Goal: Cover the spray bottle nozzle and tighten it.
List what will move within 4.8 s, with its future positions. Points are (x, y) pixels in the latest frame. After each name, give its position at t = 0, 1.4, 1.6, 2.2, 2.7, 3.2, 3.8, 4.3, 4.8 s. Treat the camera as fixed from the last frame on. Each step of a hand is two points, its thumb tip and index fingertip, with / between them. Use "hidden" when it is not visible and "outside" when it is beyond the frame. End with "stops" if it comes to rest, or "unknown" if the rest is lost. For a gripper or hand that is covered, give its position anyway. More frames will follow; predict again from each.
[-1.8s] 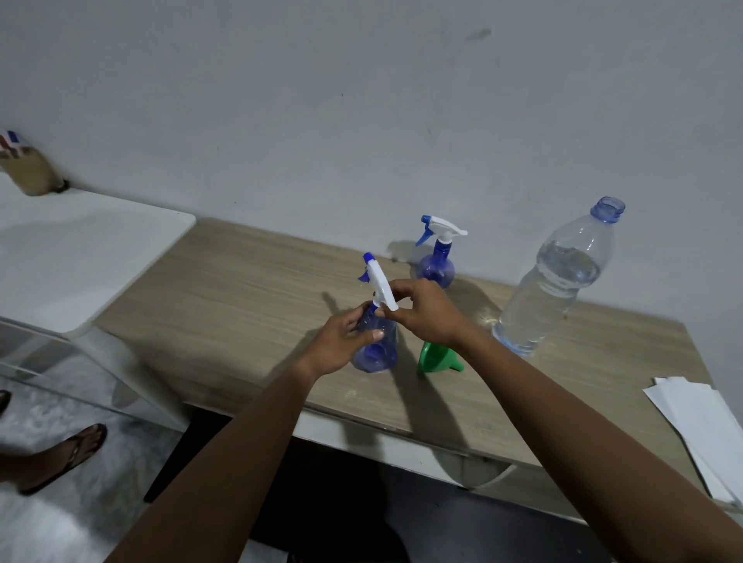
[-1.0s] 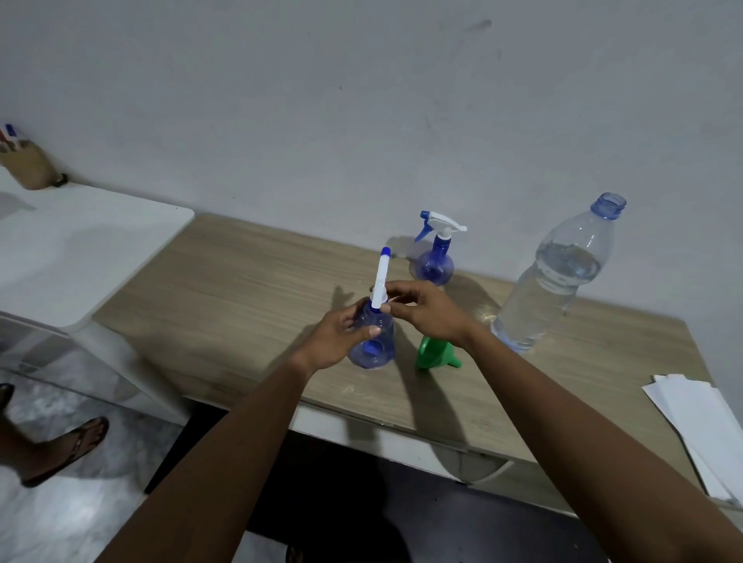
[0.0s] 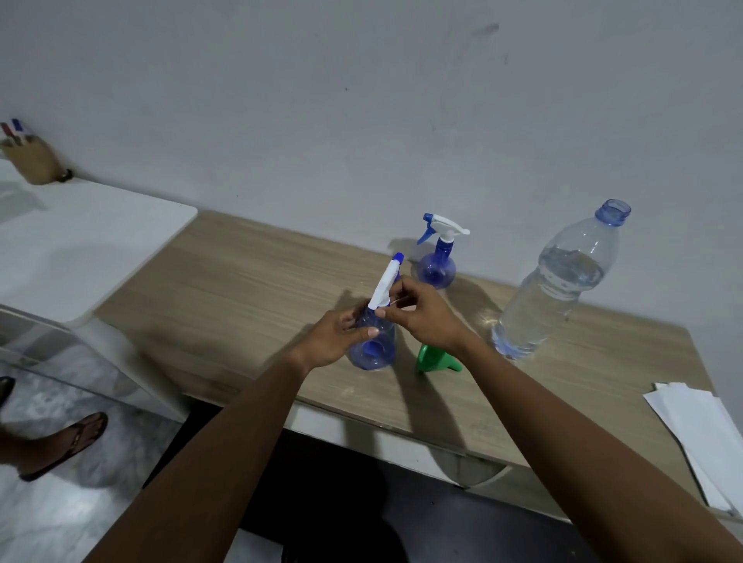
tall blue spray bottle: (373, 344) (374, 343) (374, 343) (374, 343) (375, 343) (375, 343) (375, 343) (375, 349) (362, 367)
left hand: (372, 335)/(377, 307) (374, 335)/(377, 305) (374, 335)/(377, 306) (375, 334)/(378, 306) (374, 336)/(378, 310) (374, 336)/(379, 310) (374, 336)/(377, 308) (375, 340)/(380, 315) (369, 355)/(379, 334)
right hand: (378, 312)/(381, 301) (382, 311)/(379, 299) (380, 311)/(378, 303) (385, 311)/(375, 300) (379, 317)/(387, 305) (381, 312)/(379, 304) (385, 311)/(376, 298) (376, 321)/(394, 303) (374, 317)/(386, 286)

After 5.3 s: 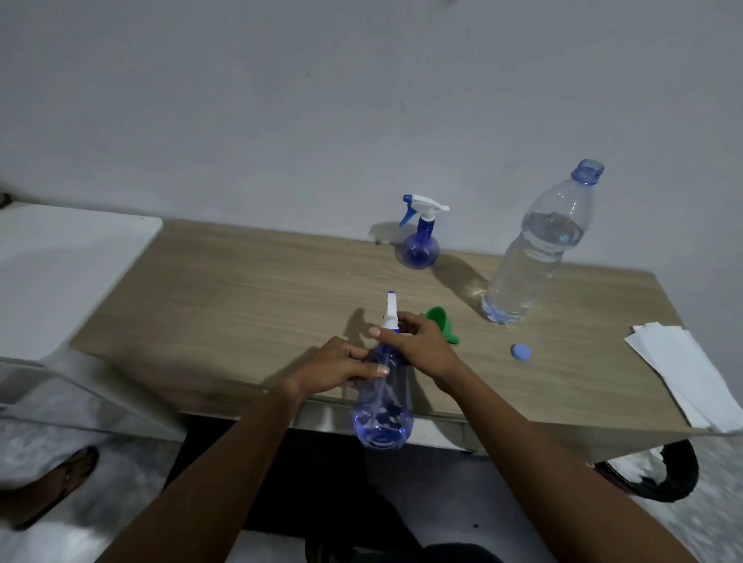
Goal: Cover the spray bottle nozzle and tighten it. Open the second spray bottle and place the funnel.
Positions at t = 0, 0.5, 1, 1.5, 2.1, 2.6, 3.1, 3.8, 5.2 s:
tall blue spray bottle: (384, 400) (388, 406) (386, 404) (375, 362) (375, 250) (380, 232) stops
white spray head with dark blue trigger: (391, 311) (395, 317) (394, 315) (392, 273) (371, 192) (376, 183) stops
round blue spray bottle: (420, 247) (420, 247) (420, 247) (420, 247) (420, 247) (418, 248) (410, 271) (391, 350) (392, 352)
white spray head with light blue trigger: (424, 207) (424, 207) (424, 207) (424, 207) (424, 207) (426, 208) (422, 223) (391, 304) (389, 311)
left hand: (384, 371)/(387, 367) (390, 368)/(390, 372) (390, 367)/(389, 371) (383, 330)/(386, 324) (389, 241)/(376, 233) (393, 226)/(383, 214) (389, 262)/(383, 249) (385, 348)/(387, 326) (384, 346)/(391, 331)
right hand: (371, 331)/(378, 328) (375, 334)/(382, 340) (374, 331)/(382, 337) (374, 298)/(396, 299) (414, 235)/(422, 231) (422, 230)/(428, 223) (411, 251)/(425, 244) (388, 332)/(411, 323) (389, 332)/(401, 323)

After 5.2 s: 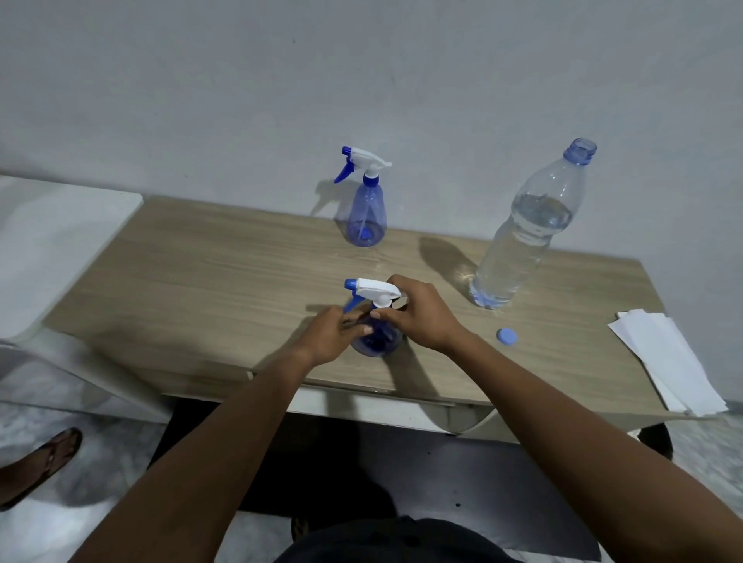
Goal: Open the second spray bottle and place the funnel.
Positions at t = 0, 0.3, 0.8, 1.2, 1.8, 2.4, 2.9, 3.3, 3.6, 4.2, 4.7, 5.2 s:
white spray head with light blue trigger: (374, 291) (377, 290) (375, 288) (375, 288) (375, 286) (374, 288) (375, 275) (425, 169) (419, 231) (409, 254) (417, 266) (417, 266)
green funnel: (417, 319) (417, 319) (417, 319) (417, 319) (417, 319) (417, 319) (417, 319) (417, 319) (417, 319) (417, 319) (420, 314) (432, 285)
left hand: (369, 328)/(376, 313) (365, 330)/(374, 324) (369, 329)/(377, 317) (366, 330)/(375, 327) (366, 330)/(374, 329) (365, 330)/(377, 320) (368, 331)/(381, 326) (382, 331)/(379, 309) (375, 323)/(374, 303) (376, 324)/(378, 308) (375, 324)/(374, 308) (380, 325)/(381, 318)
right hand: (374, 313)/(386, 304) (378, 319)/(375, 295) (380, 315)/(382, 306) (367, 316)/(383, 296) (371, 316)/(381, 296) (370, 319)/(383, 300) (381, 303)/(378, 295) (411, 212)/(415, 201) (410, 262)/(417, 248) (404, 290)/(407, 279) (416, 327)/(429, 286) (427, 307)/(437, 278)

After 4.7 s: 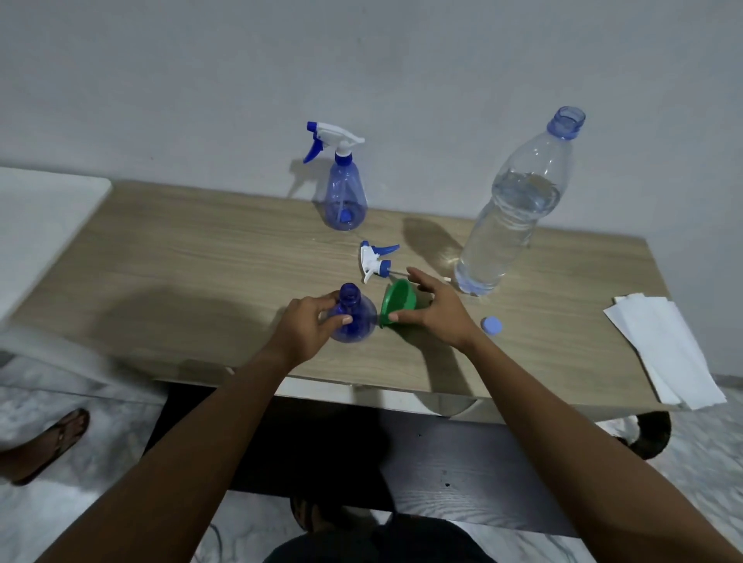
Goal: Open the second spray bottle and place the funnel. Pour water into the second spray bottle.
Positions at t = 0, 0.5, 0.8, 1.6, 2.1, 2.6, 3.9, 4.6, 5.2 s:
round blue spray bottle: (353, 316) (356, 317) (378, 318) (388, 320) (389, 311) stops
green funnel: (399, 303) (408, 275) (405, 251) (393, 274) (389, 266) stops
large clear water bottle: (515, 207) (515, 207) (515, 207) (515, 207) (515, 207) (515, 208) (496, 318) (506, 348) (518, 348)
left hand: (347, 317)/(347, 299) (351, 318)/(354, 310) (374, 318)/(373, 320) (385, 317)/(388, 305) (384, 309)/(384, 295) (389, 307)/(381, 301) (387, 312)/(377, 305) (384, 313)/(380, 295) (385, 311)/(381, 292)
right hand: (390, 320)/(408, 273) (399, 299)/(412, 267) (401, 280)/(405, 247) (390, 307)/(401, 264) (437, 270)/(467, 251) (474, 212)/(557, 182) (470, 314)/(489, 247) (477, 343)/(460, 289) (481, 340)/(459, 293)

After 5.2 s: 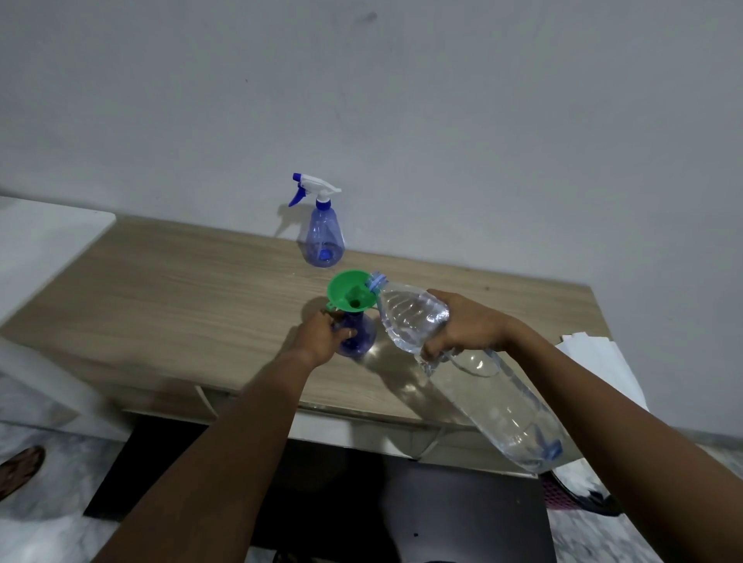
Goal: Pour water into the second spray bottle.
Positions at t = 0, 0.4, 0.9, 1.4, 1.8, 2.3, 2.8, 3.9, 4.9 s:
large clear water bottle: (462, 367) (467, 369) (472, 371) (473, 371) (473, 368) (475, 368) (475, 367) (458, 300) (487, 254)
right hand: (426, 355)/(410, 315) (427, 358)/(413, 322) (429, 359)/(414, 323) (431, 359)/(415, 325) (430, 357)/(416, 326) (432, 356)/(416, 327) (432, 356)/(417, 328) (436, 296)/(452, 251) (462, 250)/(516, 226)

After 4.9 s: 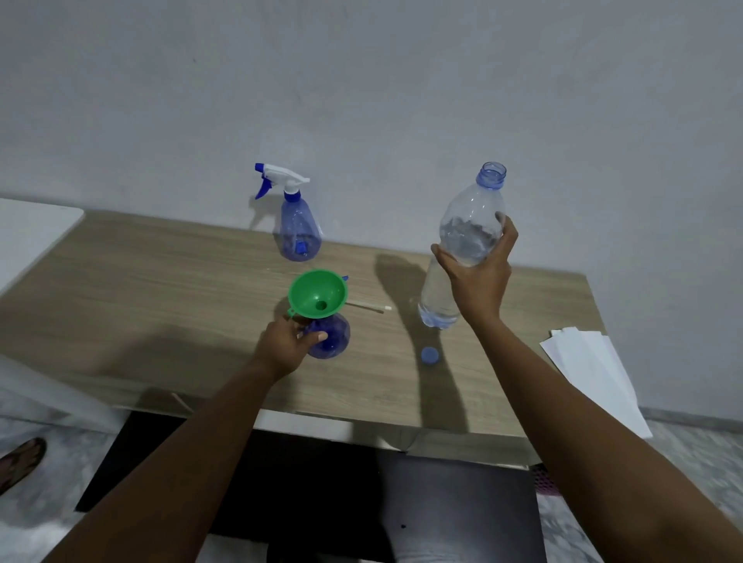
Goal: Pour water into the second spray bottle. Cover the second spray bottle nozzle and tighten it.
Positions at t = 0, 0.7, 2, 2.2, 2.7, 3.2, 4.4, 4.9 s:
round blue spray bottle: (326, 334) (329, 347) (323, 336) (324, 335) (300, 335) (298, 334) (294, 337) (291, 339)
white spray head with light blue trigger: (345, 280) (345, 280) (345, 280) (345, 280) (318, 288) (316, 275) (286, 220) (293, 288)
green funnel: (317, 295) (323, 302) (383, 334) (383, 335) (369, 333) stops
left hand: (326, 335)/(317, 328) (325, 348)/(330, 330) (320, 341)/(321, 325) (320, 342)/(321, 325) (296, 340)/(296, 326) (294, 341)/(299, 324) (289, 339)/(293, 320) (287, 339)/(292, 325)
right hand: (434, 246)/(494, 218) (324, 339)/(340, 283) (376, 366)/(393, 315) (375, 359)/(400, 306) (323, 296)/(332, 288) (317, 290)/(325, 283) (276, 256)/(275, 241) (294, 315)/(287, 304)

